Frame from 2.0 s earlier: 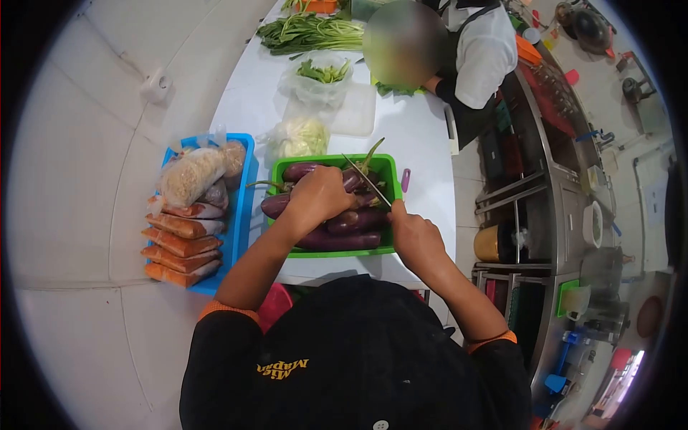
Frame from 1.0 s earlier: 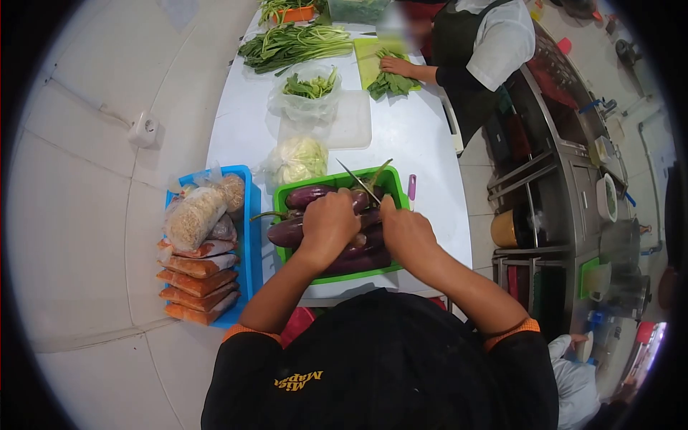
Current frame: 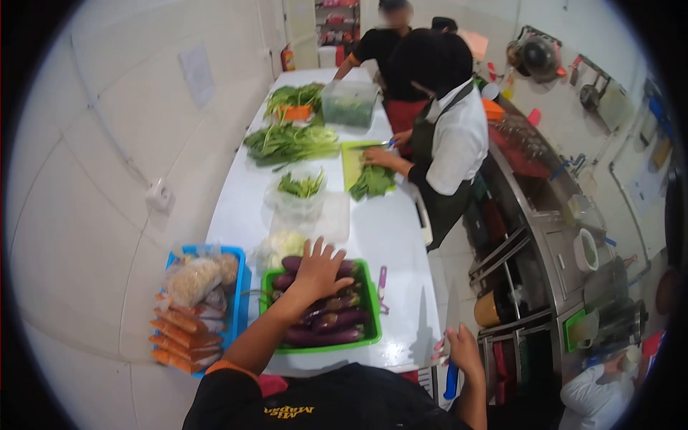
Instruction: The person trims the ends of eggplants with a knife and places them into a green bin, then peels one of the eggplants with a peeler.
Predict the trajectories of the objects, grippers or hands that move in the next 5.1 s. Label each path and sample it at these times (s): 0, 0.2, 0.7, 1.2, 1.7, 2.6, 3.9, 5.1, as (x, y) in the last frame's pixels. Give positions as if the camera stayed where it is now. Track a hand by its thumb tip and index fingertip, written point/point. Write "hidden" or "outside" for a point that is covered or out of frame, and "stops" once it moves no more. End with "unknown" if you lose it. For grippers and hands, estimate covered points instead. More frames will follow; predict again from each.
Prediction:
blue-handled kitchen knife: (451, 346) (459, 352) (459, 351) (447, 358) (465, 348) (442, 323) (374, 226) (443, 313)
purple eggplant: (319, 267) (326, 264) (321, 267) (321, 267) (321, 267) (320, 272) (330, 233) (329, 258)
short dark purple eggplant: (317, 285) (317, 285) (317, 285) (317, 285) (317, 285) (317, 285) (317, 285) (326, 239)
left hand: (350, 280)/(340, 251) (341, 284)/(341, 258) (346, 286)/(348, 267) (362, 283)/(353, 269) (360, 280)/(355, 270) (321, 299)/(310, 268) (313, 239)/(311, 223) (319, 261)/(311, 248)
right hand: (449, 329)/(448, 334) (460, 335)/(456, 339) (456, 334)/(450, 336) (448, 344)/(443, 347) (458, 332)/(454, 336) (438, 328)/(436, 335) (362, 229)/(363, 231) (430, 318)/(431, 315)

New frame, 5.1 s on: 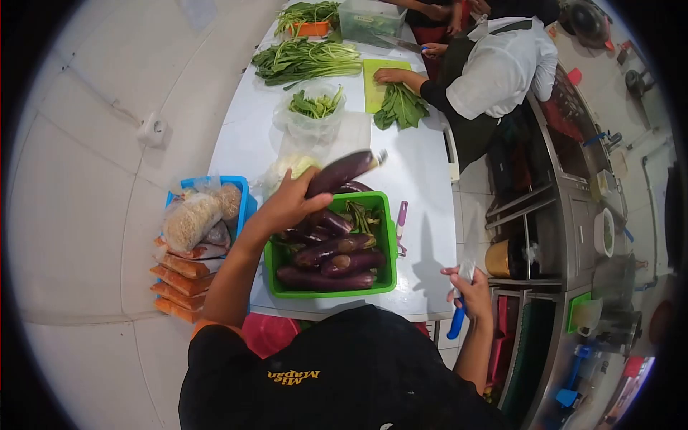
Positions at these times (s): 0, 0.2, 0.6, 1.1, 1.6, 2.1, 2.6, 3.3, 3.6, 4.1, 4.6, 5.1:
blue-handled kitchen knife: (467, 271) (481, 273) (450, 189) (387, 204) (437, 248) (409, 245) (398, 222) (493, 294) (468, 269) (403, 222) (400, 228) (489, 282)
short dark purple eggplant: (342, 172) (357, 160) (402, 163) (351, 177) (338, 176) (338, 176) (338, 176) (354, 160) (346, 129) stops
slender curved eggplant: (333, 249) (333, 249) (333, 249) (333, 249) (340, 243) (352, 257) (318, 221) (358, 171) stops
purple eggplant with brown patches: (353, 262) (353, 262) (353, 262) (353, 262) (353, 262) (353, 262) (353, 262) (353, 262) (337, 247) (352, 238) (305, 167) (351, 157)
left hand: (331, 197)/(323, 180) (347, 173)/(344, 161) (381, 183)/(385, 152) (349, 191)/(354, 168) (352, 280)/(348, 243) (341, 282)/(338, 243) (331, 244)/(324, 208) (350, 168)/(346, 147) (335, 264)/(333, 236) (349, 270)/(343, 227) (318, 194)/(297, 156) (363, 171)/(354, 144)
right hand: (452, 274)/(453, 270) (466, 279)/(470, 276) (436, 196)/(435, 180) (378, 226)/(378, 221) (419, 260)/(422, 241) (392, 267)/(390, 246) (372, 243)/(373, 240) (473, 295)/(473, 300) (449, 272)/(448, 274) (375, 236)/(377, 220) (385, 238)/(392, 229) (474, 279)/(474, 277)

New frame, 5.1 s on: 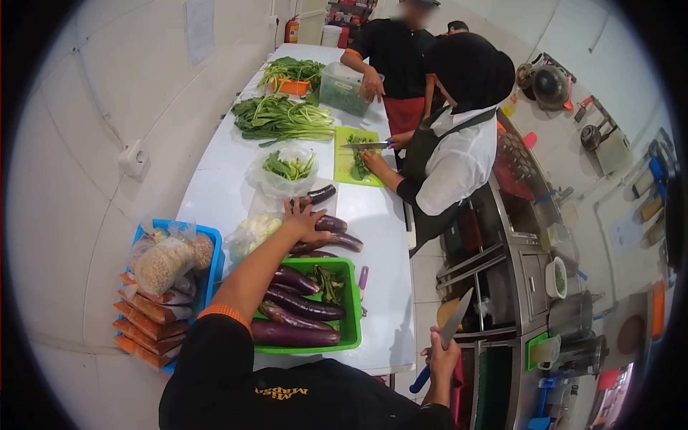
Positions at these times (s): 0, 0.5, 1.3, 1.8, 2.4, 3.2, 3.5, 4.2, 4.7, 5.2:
blue-handled kitchen knife: (447, 334) (427, 323) (422, 328) (412, 315) (441, 343) (409, 325) (357, 282) (374, 307) (332, 310) (328, 322)
purple eggplant with brown patches: (320, 224) (315, 210) stops
plump purple eggplant: (292, 279) (282, 277) (279, 276) (293, 246) (315, 227) stops
long dark purple eggplant: (304, 306) (304, 306) (304, 306) (304, 306) (304, 306) (289, 301) (303, 279) (281, 297) (277, 322) (270, 341)
left hand: (330, 238)/(323, 211) (292, 309)/(304, 284) (277, 283)/(264, 268) (285, 261)/(272, 251) (327, 290)/(326, 261) (271, 295)/(273, 279) (295, 272)/(316, 272) (291, 277)/(303, 290) (301, 305)/(303, 301) (292, 322)/(293, 318)
right hand: (434, 333)/(433, 331) (412, 325)/(411, 324) (407, 330)/(404, 329) (395, 319)/(391, 316) (429, 342)/(423, 342) (391, 331)/(388, 324) (333, 297)/(336, 263) (359, 306)/(352, 297) (344, 325)/(342, 312) (339, 333)/(340, 329)

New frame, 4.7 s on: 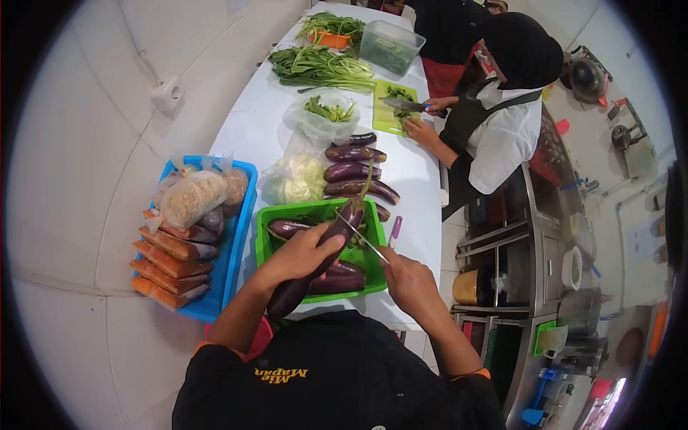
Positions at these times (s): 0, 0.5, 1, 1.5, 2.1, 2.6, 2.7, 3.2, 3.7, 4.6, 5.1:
blue-handled kitchen knife: (373, 248) (367, 261) (347, 237) (361, 254) (371, 261) (356, 253) (349, 249) (376, 253) (448, 272) (441, 279) (374, 258)
long dark purple eggplant: (316, 256) (308, 276) (314, 272) (301, 269) (312, 257) (323, 255) (324, 252) (294, 247) (333, 163) (340, 173) (340, 173)
thick purple eggplant: (290, 229) (290, 229) (290, 229) (290, 229) (290, 229) (290, 229) (290, 229) (290, 229) (290, 229) (300, 237) (315, 260)
left hand: (343, 239)/(342, 237) (329, 259)/(330, 256) (325, 246)/(330, 268) (321, 244)/(323, 270) (336, 265)/(327, 262) (336, 267)/(324, 262) (338, 264)/(327, 260) (309, 242)/(303, 242) (382, 176)/(381, 154) (323, 251)/(314, 225) (344, 258)/(333, 256)
right hand: (384, 265)/(382, 252) (378, 273)/(378, 270) (347, 250)/(343, 227) (368, 267)/(361, 250) (387, 273)/(391, 268) (380, 267)/(378, 261) (375, 264)/(374, 259) (389, 267)/(394, 266) (443, 263)/(437, 266) (435, 281)/(427, 281) (388, 276)/(389, 272)

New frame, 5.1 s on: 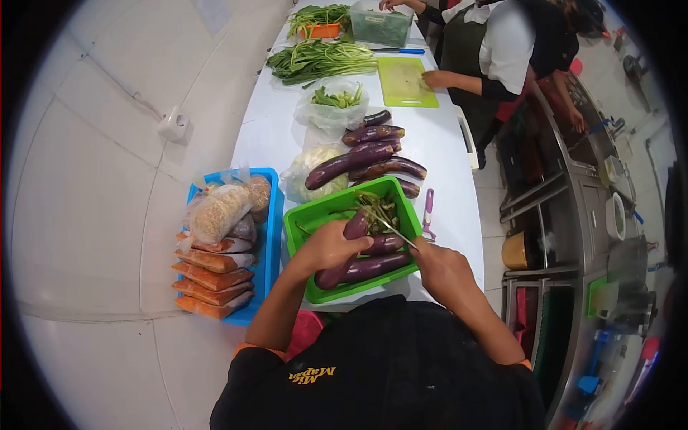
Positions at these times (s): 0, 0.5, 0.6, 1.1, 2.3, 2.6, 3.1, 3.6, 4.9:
blue-handled kitchen knife: (402, 236) (371, 232) (374, 242) (373, 230) (437, 228) (492, 262) (488, 259) (435, 231) (399, 219)
thick purple eggplant: (343, 249) (341, 262) (337, 268) (354, 267) (338, 149) (347, 140) stops
reddish-purple eggplant: (380, 245) (380, 245) (380, 245) (380, 245) (380, 245) (380, 245) (369, 244) (375, 219) (327, 240)
left hand: (372, 243)/(362, 241) (360, 255)/(350, 250) (356, 254)/(347, 249) (374, 250)/(367, 239) (357, 161)/(344, 140) (373, 142)/(364, 126) (361, 256)/(350, 233) (349, 217)/(365, 208) (338, 214)/(347, 211)
right hand: (419, 254)/(420, 249) (400, 251)/(395, 243) (394, 253)/(391, 247) (387, 242)/(390, 237) (420, 244)/(421, 239) (476, 269)/(476, 264) (472, 263)/(472, 259) (411, 240)/(407, 211) (411, 233)/(413, 231)

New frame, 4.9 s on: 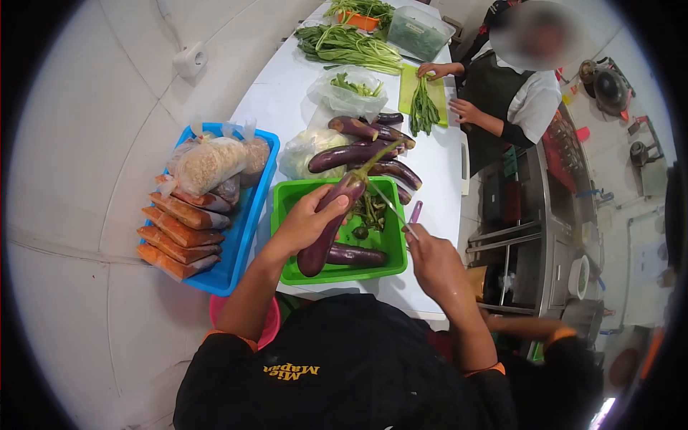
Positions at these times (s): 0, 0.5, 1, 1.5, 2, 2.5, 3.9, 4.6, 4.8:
blue-handled kitchen knife: (402, 220) (383, 227) (373, 229) (369, 229) (365, 232) (352, 221) (370, 234) stops
reddish-purple eggplant: (328, 221) (330, 246) (328, 251) (326, 253) (319, 243) (316, 247) (333, 255) (344, 269) (344, 265)
left hand: (344, 199)/(350, 198) (353, 221)/(339, 212) (348, 226)/(335, 223) (348, 229)/(337, 227) (336, 220)/(328, 214) (324, 227)/(317, 224) (353, 228)/(343, 248) (371, 243)/(359, 258) (371, 239)/(356, 254)
right hand: (411, 236)/(411, 235) (394, 241)/(397, 244) (384, 244)/(386, 248) (376, 245)/(379, 247) (372, 244)/(371, 242) (361, 238)/(361, 238) (385, 256)/(387, 251) stops

